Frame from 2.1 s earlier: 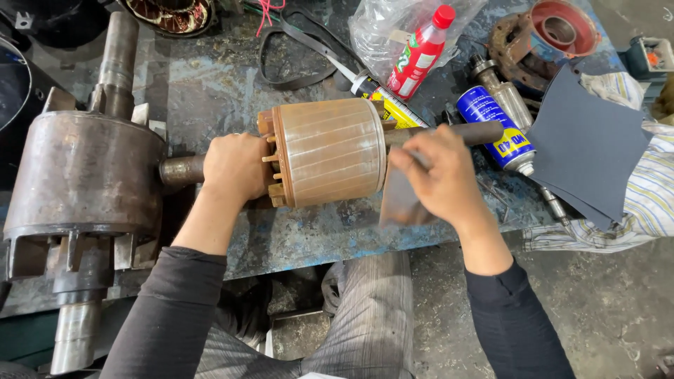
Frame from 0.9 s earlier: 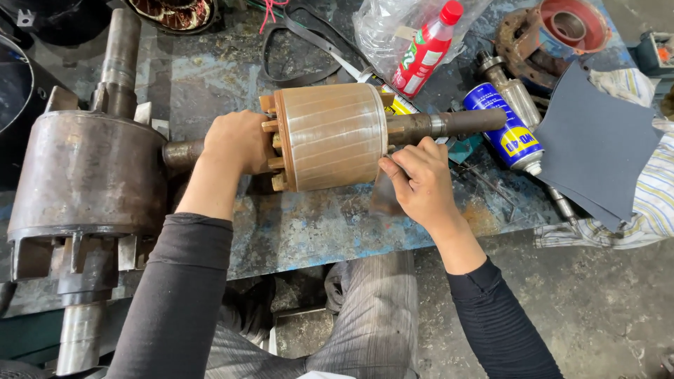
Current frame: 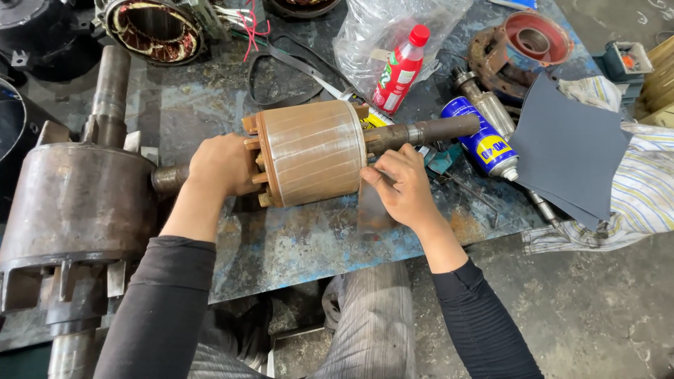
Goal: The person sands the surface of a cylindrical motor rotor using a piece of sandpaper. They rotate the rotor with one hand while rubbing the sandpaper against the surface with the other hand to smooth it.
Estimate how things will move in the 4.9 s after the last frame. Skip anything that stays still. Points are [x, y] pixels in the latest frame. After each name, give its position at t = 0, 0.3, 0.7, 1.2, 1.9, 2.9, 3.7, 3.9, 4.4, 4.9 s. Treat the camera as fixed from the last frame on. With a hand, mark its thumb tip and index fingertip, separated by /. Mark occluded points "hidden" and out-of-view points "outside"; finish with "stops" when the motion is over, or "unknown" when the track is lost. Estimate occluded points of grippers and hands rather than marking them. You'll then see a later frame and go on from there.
rusty cylindrical motor rotor: [312, 153] [309, 154] [308, 156] [309, 158] [310, 160] [308, 154] [315, 164] [315, 164] [317, 173] [320, 179]
worn piece of sandpaper: [376, 202] [373, 191] [365, 200] [389, 216] [370, 220] [360, 211] [391, 193] [391, 190] [388, 164] [371, 147]
left hand: [250, 181]/[242, 170] [248, 182]/[243, 170] [247, 179]/[244, 170] [247, 177]/[243, 171] [247, 178]/[244, 172] [245, 172]/[246, 167] [252, 183]/[252, 170] [253, 185]/[253, 169] [256, 187]/[253, 182] [261, 195]/[256, 185]
right hand: [361, 167]/[379, 182] [361, 143]/[377, 157] [364, 150]/[371, 169] [369, 175]/[380, 188] [368, 177]/[377, 189] [366, 171]/[381, 184] [360, 153]/[384, 153] [363, 147]/[386, 150] [355, 114]/[373, 113] [335, 111]/[350, 105]

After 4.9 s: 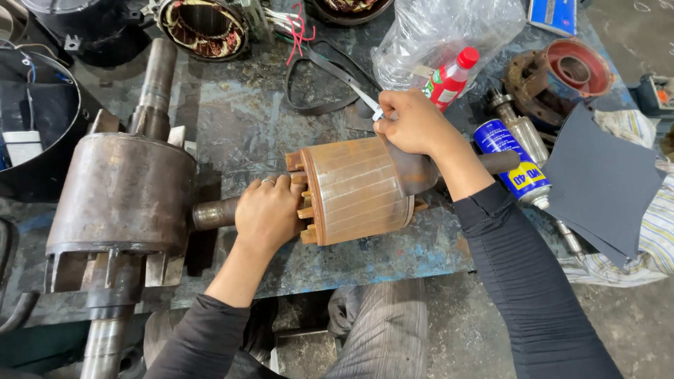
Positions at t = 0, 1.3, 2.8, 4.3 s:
worn piece of sandpaper: [411, 164] [352, 170] [354, 172] [370, 184]
right hand: [379, 125]/[395, 121] [302, 159]/[315, 136] [308, 154]/[326, 154] [324, 193]/[347, 148]

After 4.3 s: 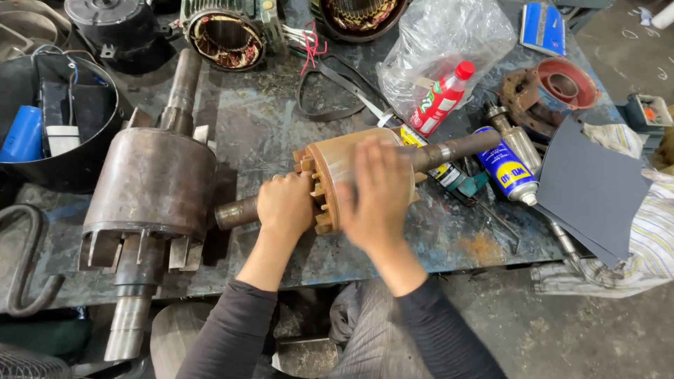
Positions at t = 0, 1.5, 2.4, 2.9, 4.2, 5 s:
rusty cylindrical motor rotor: [360, 177] [364, 188] [363, 185] [365, 189] [363, 183] [357, 144]
worn piece of sandpaper: [377, 177] [344, 165] [367, 198] hidden [364, 156] [364, 118]
left hand: [301, 192]/[304, 187] [308, 193]/[305, 198] [306, 189]/[305, 197] [304, 190]/[304, 197] [297, 182]/[297, 185] [283, 161]/[295, 131]
right hand: [335, 184]/[357, 145] [299, 159]/[315, 155] [340, 226]/[346, 180] [308, 140]/[340, 154] [329, 154]/[345, 138] [334, 106]/[349, 94]

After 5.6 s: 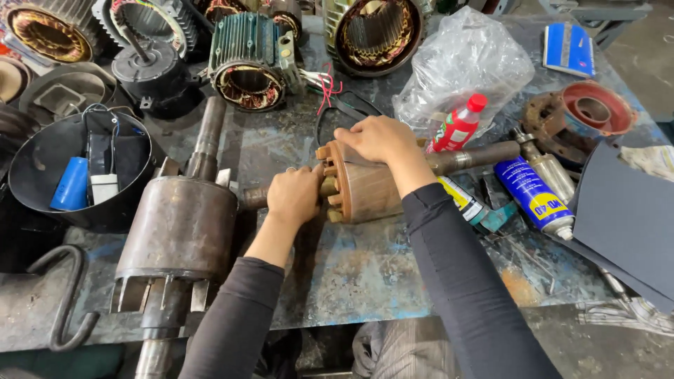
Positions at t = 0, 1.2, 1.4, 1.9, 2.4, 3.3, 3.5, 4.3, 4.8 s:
rusty cylindrical motor rotor: [371, 179] [379, 181] [380, 181] [379, 179] [377, 182] [380, 185] [383, 186] [381, 195] [379, 196]
worn piece of sandpaper: [363, 151] [370, 200] [390, 208] [367, 187] [356, 169] [397, 157] [340, 169] [377, 200] [357, 206]
left hand: [313, 196]/[316, 181] [317, 186]/[319, 184] [321, 186]/[319, 182] [314, 186]/[317, 183] [317, 182]/[317, 186] [318, 184]/[317, 187] [318, 189]/[318, 193] [318, 194]/[318, 198] [317, 194]/[318, 197]
right hand: [329, 137]/[349, 137] [334, 218]/[341, 182] [360, 227]/[361, 194] [323, 216]/[334, 176] [313, 182]/[321, 150] [369, 155]/[379, 140] [309, 163]/[323, 156] [341, 229]/[355, 182] [315, 233]/[335, 188]

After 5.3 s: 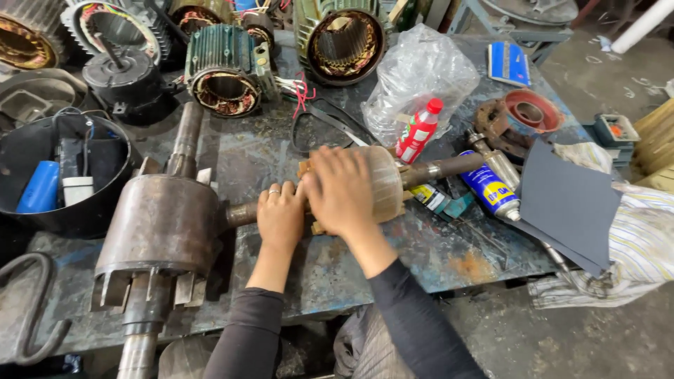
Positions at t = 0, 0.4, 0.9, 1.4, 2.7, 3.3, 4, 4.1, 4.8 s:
rusty cylindrical motor rotor: [355, 189] [358, 191] [360, 194] [360, 207] [377, 239] [383, 241] [381, 239] [381, 238] [377, 234]
worn piece of sandpaper: [335, 179] [379, 167] [380, 192] [337, 208] [381, 230] [363, 229] [327, 237] [322, 238] [420, 249]
left hand: [298, 190]/[300, 192] [301, 190]/[299, 192] [302, 200]/[304, 191] [302, 233]/[302, 208] [332, 303]/[321, 258] [314, 313]/[302, 295] [302, 309]/[298, 294] [302, 306]/[297, 295] [308, 305]/[293, 290]
right hand: [303, 179]/[312, 157] [353, 160]/[361, 146] [348, 194]/[356, 164] [306, 221]/[309, 188] [356, 237]/[349, 206] [335, 235]/[332, 217] [285, 236]/[309, 243] [294, 246]/[330, 253] [403, 265]/[415, 225]

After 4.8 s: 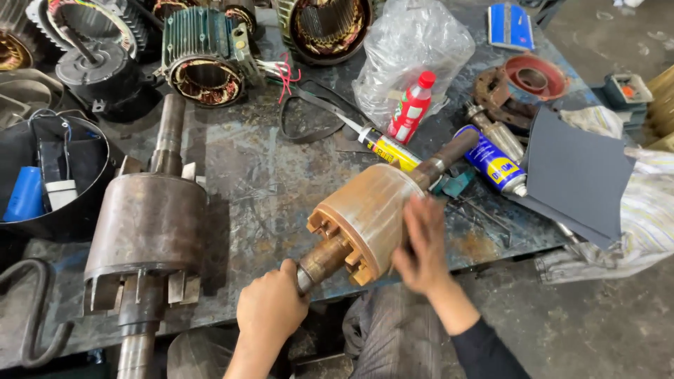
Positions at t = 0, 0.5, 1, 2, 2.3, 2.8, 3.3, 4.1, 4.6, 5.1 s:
worn piece of sandpaper: [413, 234] [404, 211] [420, 211] [427, 191] [353, 252] [341, 228] [341, 234] [379, 232] [368, 239] [400, 187]
left hand: [304, 295]/[288, 282] [299, 289]/[282, 278] [301, 290]/[284, 277] [299, 285]/[283, 273] [299, 282]/[283, 272] [299, 298]/[292, 285] [299, 294]/[297, 286] [307, 297]/[300, 285] [302, 298]/[297, 287] [297, 295]/[296, 289]
right hand: [396, 251]/[406, 209] [388, 229]/[392, 185] [410, 226]/[421, 183] [422, 207]/[433, 170] [344, 278]/[353, 228] [314, 235]/[319, 221] [317, 251]/[317, 219] [361, 242]/[357, 224] [359, 261]/[339, 230] [383, 187]/[373, 167]

